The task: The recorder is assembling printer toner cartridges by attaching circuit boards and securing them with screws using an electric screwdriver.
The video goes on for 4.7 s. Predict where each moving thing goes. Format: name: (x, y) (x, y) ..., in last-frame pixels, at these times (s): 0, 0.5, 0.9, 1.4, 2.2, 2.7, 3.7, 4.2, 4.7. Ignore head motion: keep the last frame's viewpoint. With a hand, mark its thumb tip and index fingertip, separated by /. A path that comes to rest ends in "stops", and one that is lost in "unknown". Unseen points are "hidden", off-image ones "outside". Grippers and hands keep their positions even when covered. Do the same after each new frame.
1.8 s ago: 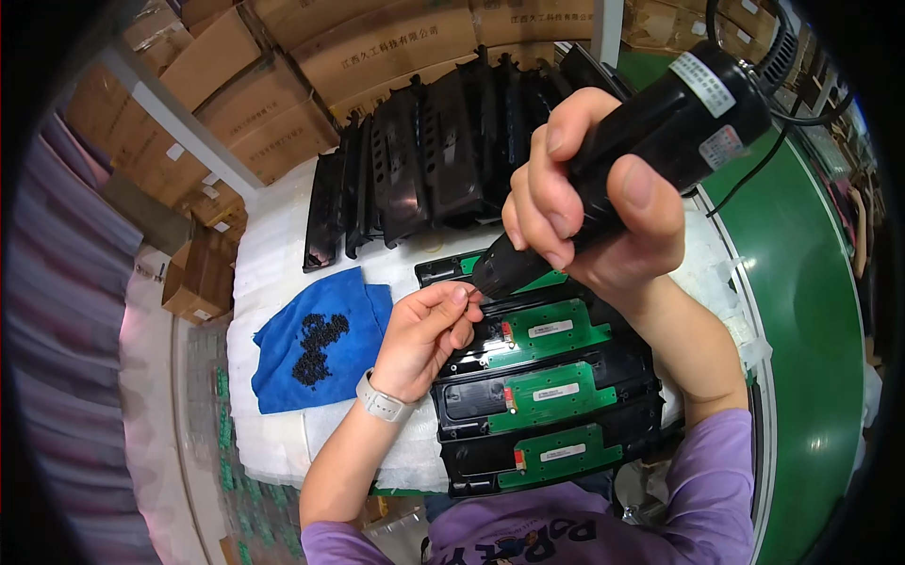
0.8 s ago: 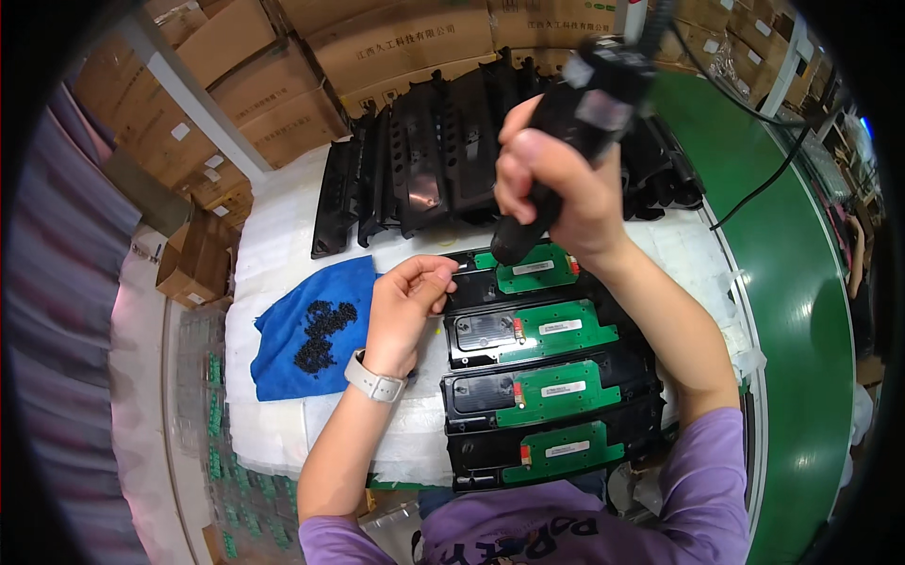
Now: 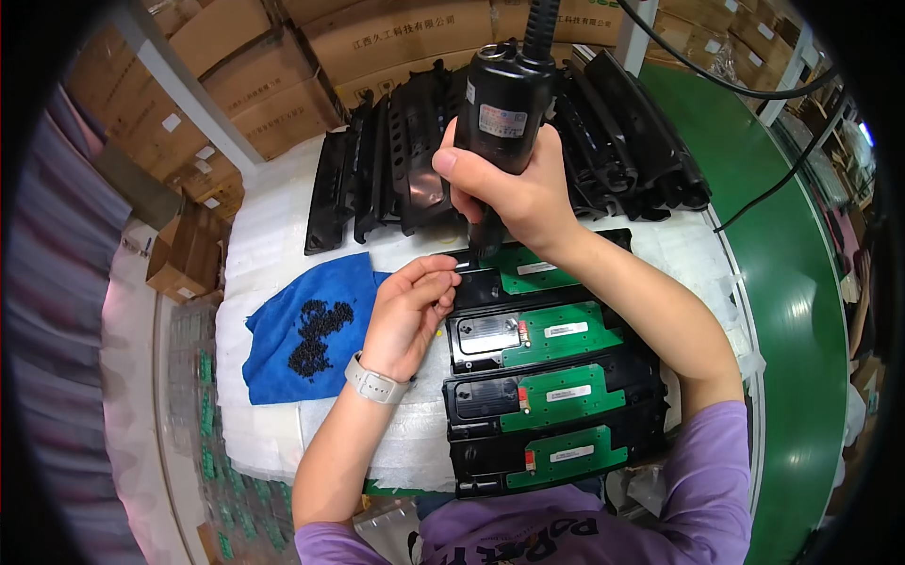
black electric screwdriver: (498, 145) (466, 150) (475, 157) (652, 162) (697, 213) (690, 215) (644, 174) (651, 183) (660, 171)
left hand: (448, 276)/(454, 261) (446, 270)/(454, 256) (441, 265)/(453, 255) (449, 268)/(458, 257) (506, 318)/(513, 305) (514, 328)/(515, 317) (446, 264)/(461, 278) (463, 287)/(468, 275) (514, 322)/(519, 311)
right hand: (439, 161)/(454, 170) (415, 171)/(440, 178) (423, 183)/(445, 187) (641, 142)/(588, 133) (713, 176)/(668, 167) (708, 169)/(662, 173) (597, 171)/(603, 187) (602, 190)/(606, 198) unknown

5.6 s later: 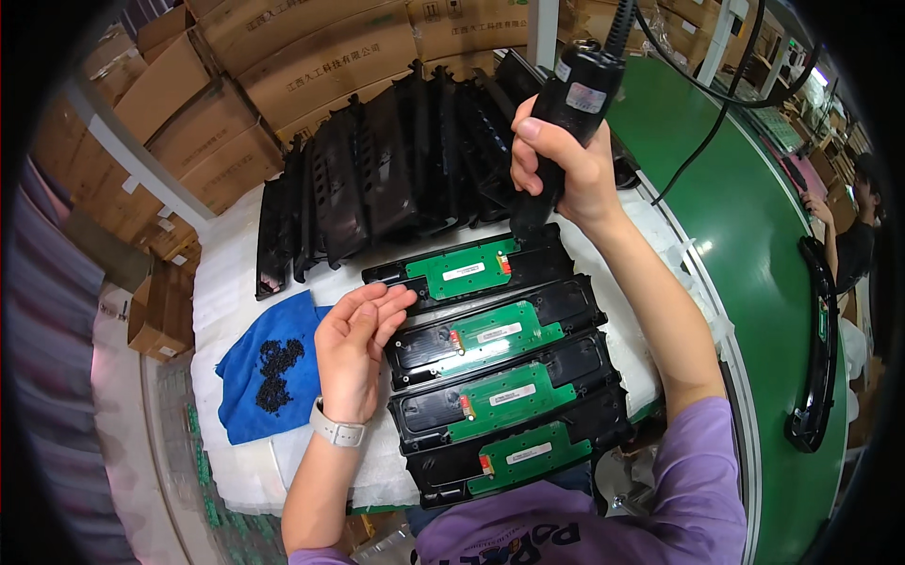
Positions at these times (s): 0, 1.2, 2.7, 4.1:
black electric screwdriver: (563, 136) (594, 179) (484, 236) (579, 225)
left hand: (369, 298)/(384, 286) (403, 303)/(410, 313) (472, 372)/(461, 356) (383, 367)/(375, 361)
right hand: (526, 123)/(521, 132) (620, 126)/(560, 124) (417, 295)/(436, 267) (512, 288)/(482, 230)

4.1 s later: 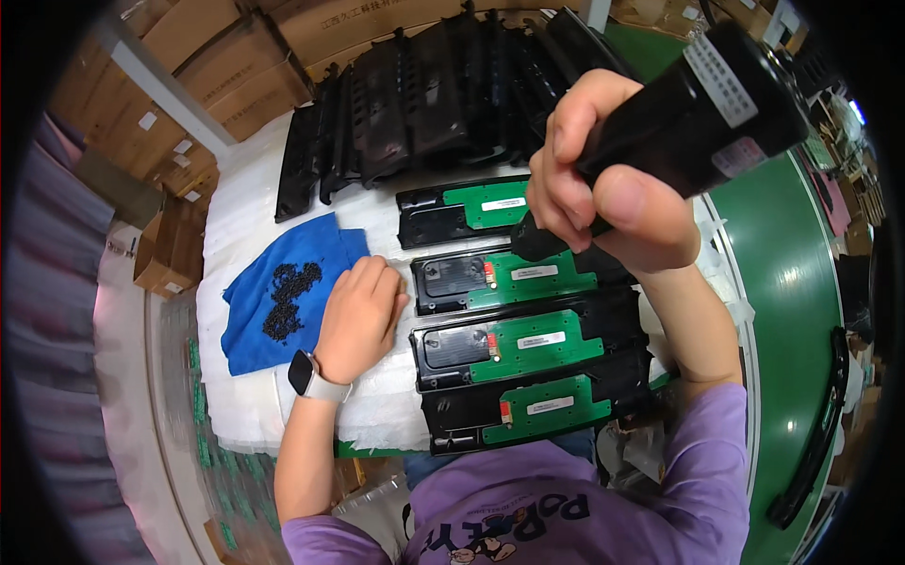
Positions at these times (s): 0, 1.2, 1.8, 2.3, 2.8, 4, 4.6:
black electric screwdriver: (665, 141) (639, 125) (585, 137) (633, 123) (751, 129) (713, 119) (713, 143)
left hand: (405, 300)/(398, 292) (505, 274)/(485, 228) (488, 300)/(483, 267) (493, 308)/(483, 271) (559, 439)/(582, 369) (282, 267)/(286, 267) (474, 243)/(491, 243)
right hand: (602, 185)/(558, 138) (621, 87)/(574, 103) (519, 183)/(530, 190) (587, 148)/(558, 139) (801, 117)/(728, 74) (711, 119)/(639, 92) (742, 119)/(665, 89)

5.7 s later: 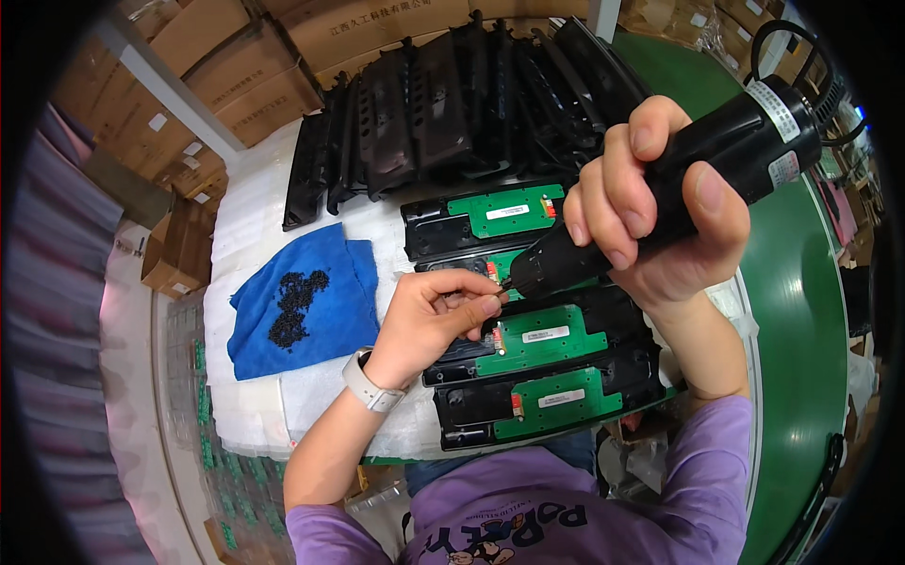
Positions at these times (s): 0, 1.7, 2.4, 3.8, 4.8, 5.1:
black electric screwdriver: hidden (561, 178) (668, 173) (589, 263) (676, 190) (670, 188)
left hand: (496, 303)/(499, 293) (461, 265)/(469, 269) (475, 300)/(484, 292) (423, 241)/(442, 255) (489, 296)/(490, 296) (482, 291)/(486, 293)

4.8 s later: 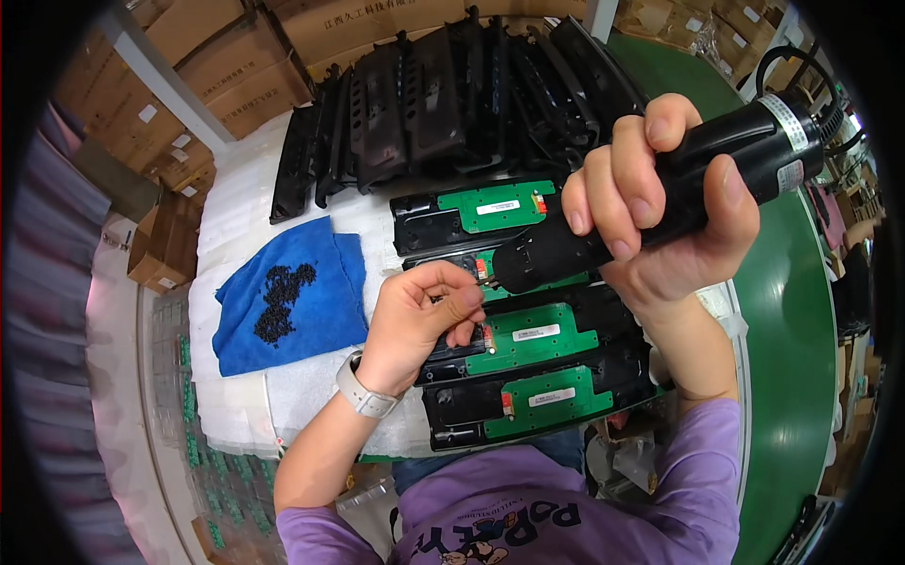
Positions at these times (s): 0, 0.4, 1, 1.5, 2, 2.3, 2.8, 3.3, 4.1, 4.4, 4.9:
black electric screwdriver: (676, 186) (670, 185) (571, 195) (542, 231) (517, 247) (610, 171) (634, 164) (635, 165) (634, 142) (625, 151) (697, 202)
left hand: (479, 291)/(480, 292) (473, 286)/(476, 288) (392, 238)/(411, 232) (400, 235)/(416, 242) (436, 248)/(434, 249) (435, 248)/(441, 264) (463, 280)/(458, 283) (474, 289)/(477, 297) (430, 247)/(448, 269) (447, 258)/(451, 268) (479, 282)/(477, 304)
right hand: (747, 167)/(668, 131) (739, 159)/(657, 128) (503, 243)/(489, 200) (455, 295)/(456, 243) (428, 313)/(441, 292) (616, 194)/(537, 162) (704, 101)/(628, 90) (680, 105)/(626, 100) (580, 148)/(585, 148) (565, 169)/(579, 166) (751, 156)/(701, 132)

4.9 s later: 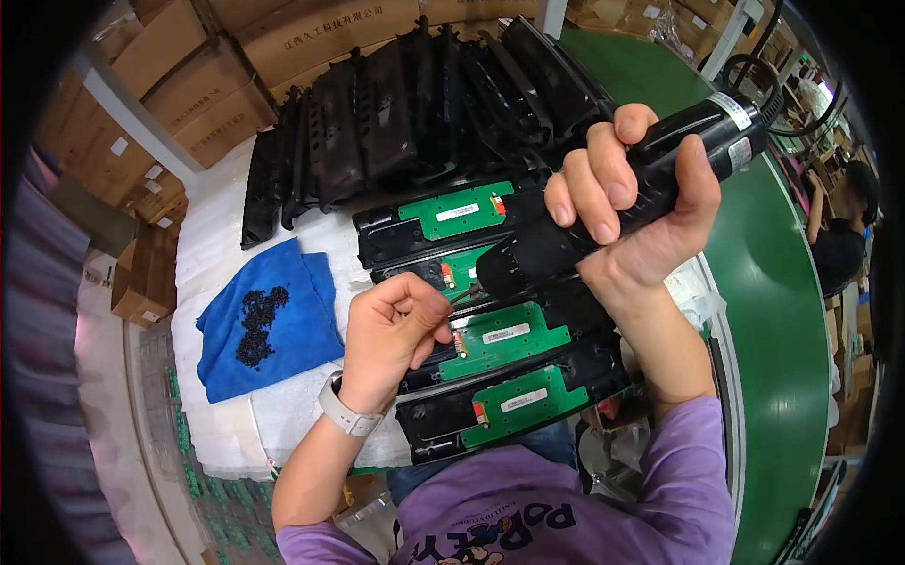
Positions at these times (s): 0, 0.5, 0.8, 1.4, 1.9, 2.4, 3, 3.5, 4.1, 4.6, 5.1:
black electric screwdriver: (643, 186) (626, 194) (616, 156) (578, 169) (653, 197) (657, 194) (660, 192) (617, 225) (663, 226) (640, 248) (668, 237)
left hand: (441, 289)/(442, 312) (459, 317)/(459, 318) (361, 256)/(380, 245) (378, 259)/(390, 266) (449, 308)/(449, 312) (457, 317)/(455, 315) (378, 265)/(394, 262) (365, 263)/(375, 256) (380, 259)/(416, 244) (444, 300)/(489, 294) (461, 314)/(467, 310)
right hand: (698, 132)/(640, 115) (678, 140)/(619, 135) (568, 174)/(549, 161) (511, 212)/(525, 202) (710, 177)/(631, 155) unknown

